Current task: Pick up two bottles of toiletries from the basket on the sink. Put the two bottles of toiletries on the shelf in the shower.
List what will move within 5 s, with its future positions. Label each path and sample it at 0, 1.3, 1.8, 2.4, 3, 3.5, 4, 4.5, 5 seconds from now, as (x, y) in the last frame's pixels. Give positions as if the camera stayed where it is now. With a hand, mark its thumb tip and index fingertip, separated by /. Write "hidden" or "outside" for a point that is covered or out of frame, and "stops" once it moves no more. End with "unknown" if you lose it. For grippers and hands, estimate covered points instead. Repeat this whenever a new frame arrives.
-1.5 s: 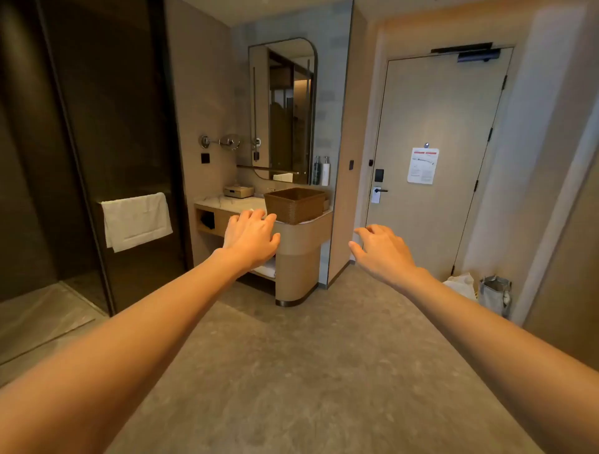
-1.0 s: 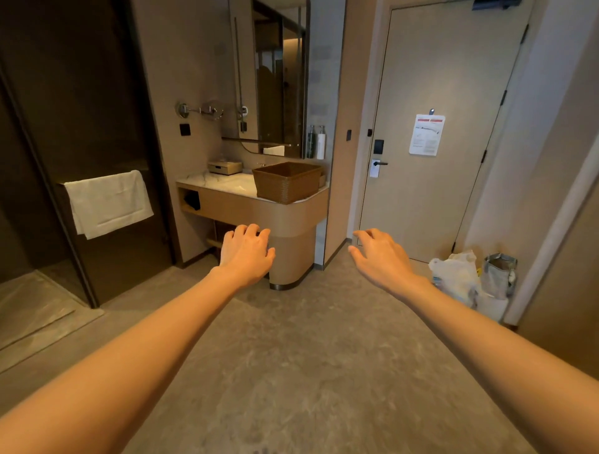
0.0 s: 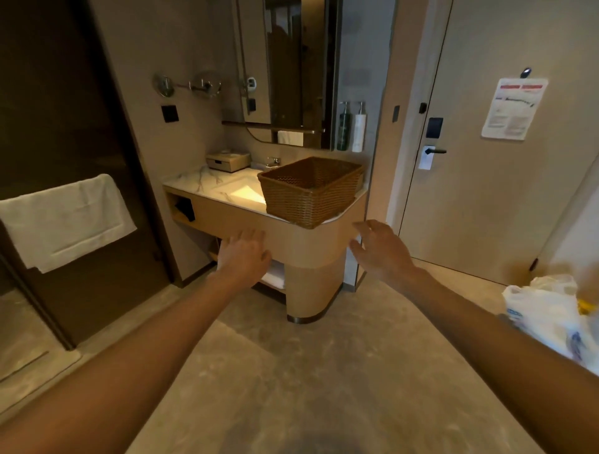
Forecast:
dark green body cleanser pump bottle: hidden (306, 179) (306, 193) (303, 185) (297, 171) (294, 165) (286, 137) (229, 154) (113, 193)
dark green shampoo pump bottle: hidden (317, 200) (317, 200) (317, 200) (312, 203) (311, 186) (310, 125) (256, 140) (157, 166)
left hand: (267, 249)/(262, 237) (306, 166)/(303, 160) (309, 195)/(307, 189) (310, 185)/(307, 178) (304, 171)/(298, 162) (301, 165)/(296, 157) (291, 141)/(280, 128) (237, 156)/(218, 143) (126, 189)/(96, 176)
right hand: (351, 238)/(355, 223) (329, 160)/(332, 159) (323, 178)/(325, 174) (318, 181)/(322, 181) (313, 196)/(330, 193) (309, 183)/(317, 181) (306, 133)/(312, 121) (249, 140)/(251, 127) (148, 163)/(153, 148)

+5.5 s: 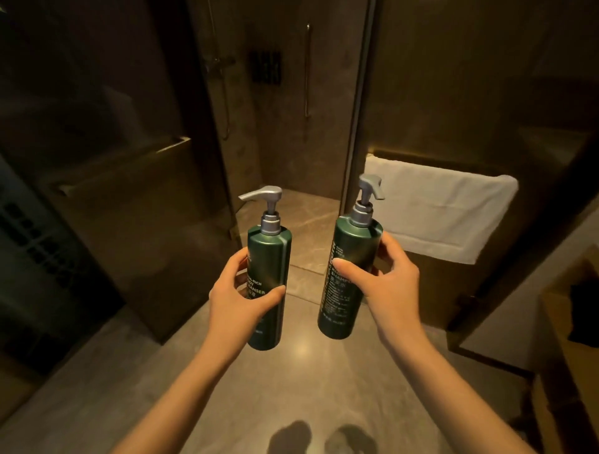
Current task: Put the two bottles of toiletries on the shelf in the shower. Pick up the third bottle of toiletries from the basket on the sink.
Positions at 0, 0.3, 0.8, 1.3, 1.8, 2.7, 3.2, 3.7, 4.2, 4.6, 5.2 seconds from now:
dark green body cleanser pump bottle: (268, 284) (252, 229) (221, 196) (245, 161) (239, 124) (84, 45) (53, 81) (48, 84) (42, 81) (30, 77) (30, 77)
dark green shampoo pump bottle: (348, 273) (308, 179) (267, 133) (270, 94) (265, 63) (195, 10) (180, 12) (175, 17) (173, 17) (180, 13) (180, 13)
left hand: (286, 290)/(259, 244) (272, 190)/(253, 158) (233, 138)/(214, 121) (246, 107)/(233, 94) (250, 70)/(238, 62) (184, 7)/outside (161, 17)/(145, 1) (164, 27)/(151, 10) (161, 28)/(147, 12) (179, 38)/(170, 27) (243, 112)/(238, 115)
right hand: (335, 260)/(363, 225) (297, 172)/(316, 148) (258, 127)/(271, 112) (265, 91)/(273, 81) (259, 59)/(265, 51) (194, 3)/outside (176, 4)/outside (175, 22)/(171, 6) (175, 25)/(171, 15) (187, 29)/(181, 18) (232, 103)/(227, 105)

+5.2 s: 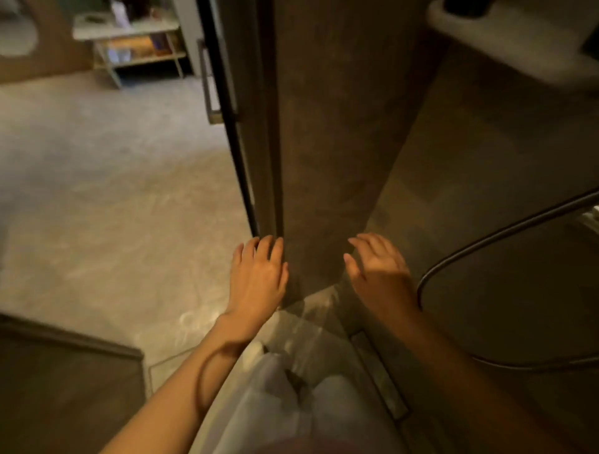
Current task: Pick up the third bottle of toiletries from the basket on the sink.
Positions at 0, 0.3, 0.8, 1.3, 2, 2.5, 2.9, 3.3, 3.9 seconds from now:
left hand: (284, 263)/(277, 241) (200, 299)/(188, 282) (57, 282)/(48, 268) (55, 215)/(50, 210) outside outside outside outside outside
right hand: (350, 259)/(353, 245) (253, 282)/(256, 265) (104, 248)/(109, 236) (108, 189)/(113, 184) outside outside outside outside outside

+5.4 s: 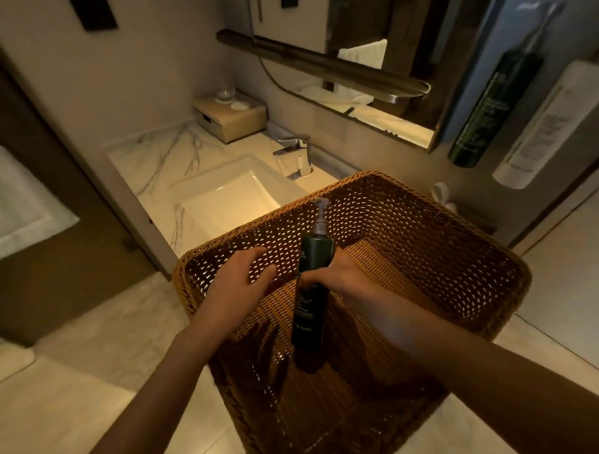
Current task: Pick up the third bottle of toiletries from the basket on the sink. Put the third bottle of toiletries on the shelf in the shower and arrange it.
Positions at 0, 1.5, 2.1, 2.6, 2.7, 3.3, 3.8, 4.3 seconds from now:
dark green body cleanser pump bottle: (313, 286) hidden outside outside outside outside outside outside

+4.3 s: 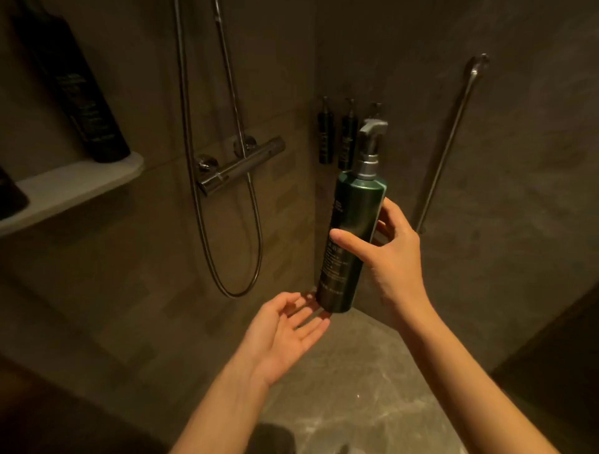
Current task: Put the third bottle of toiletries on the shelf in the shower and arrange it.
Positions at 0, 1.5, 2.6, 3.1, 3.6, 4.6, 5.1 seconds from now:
dark green body cleanser pump bottle: (7, 195) (7, 195) (7, 195) outside outside outside outside
dark green body cleanser pump bottle: (349, 238) (27, 100) (23, 107) (20, 113) (3, 114) (6, 108) outside
left hand: (307, 298)/(316, 298) (70, 173)/(52, 172) (69, 171)/(27, 152) (5, 169)/outside outside (63, 133)/outside (64, 133)/outside
right hand: (333, 233)/(363, 190) (3, 78)/outside (38, 128)/(31, 70) (53, 167)/(47, 108) (29, 158)/(29, 111) (76, 113)/(82, 74) (70, 117)/(76, 76)

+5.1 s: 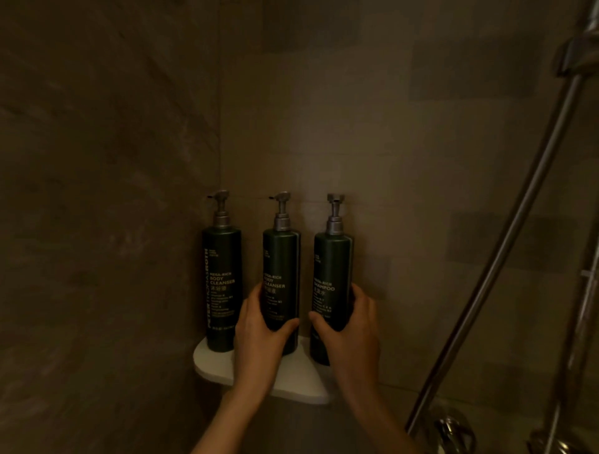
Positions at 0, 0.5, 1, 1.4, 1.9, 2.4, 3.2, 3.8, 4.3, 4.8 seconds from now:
left hand: (301, 320)/(269, 278) (295, 314)/(266, 277) (296, 316)/(264, 277) (293, 314)/(262, 277) (293, 316)/(264, 277) (237, 302)/(206, 267) stops
right hand: (311, 312)/(346, 279) (308, 312)/(341, 281) (309, 312)/(344, 282) (309, 316)/(346, 283) (310, 313)/(351, 282) (256, 305)/(298, 262) (259, 305)/(296, 271) stops

